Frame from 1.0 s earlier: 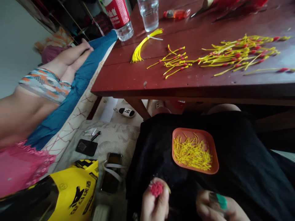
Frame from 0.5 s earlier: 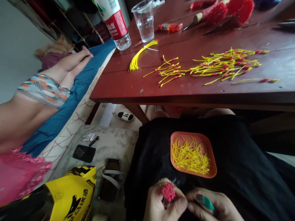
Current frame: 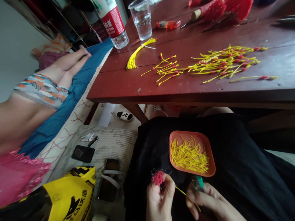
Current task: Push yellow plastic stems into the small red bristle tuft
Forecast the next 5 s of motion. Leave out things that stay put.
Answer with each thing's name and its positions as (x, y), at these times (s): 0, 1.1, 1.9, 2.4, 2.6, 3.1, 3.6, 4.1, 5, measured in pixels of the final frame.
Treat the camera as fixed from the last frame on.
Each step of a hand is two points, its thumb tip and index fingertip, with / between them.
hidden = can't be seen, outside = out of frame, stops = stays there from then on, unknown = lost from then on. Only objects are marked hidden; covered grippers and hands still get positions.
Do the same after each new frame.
small red bristle tuft: (158, 178) (166, 182) (159, 174) (162, 174) stops
green lighter: (198, 183) (197, 179) (187, 169) (184, 176) (184, 176) (182, 176) stops
yellow plastic stem: (183, 193) hidden (175, 176) (177, 176) stops
left hand: (172, 181)/(171, 183) (180, 189)/(178, 191) (169, 176)/(172, 185) (173, 178)/(175, 186) stops
right hand: (185, 192)/(190, 209) (184, 181)/(196, 198) (187, 172)/(185, 180) (181, 168)/(190, 184) (184, 168)/(189, 184) (184, 169)/(190, 183) (185, 169)/(186, 182) (182, 170)/(189, 184) (183, 169)/(185, 180)

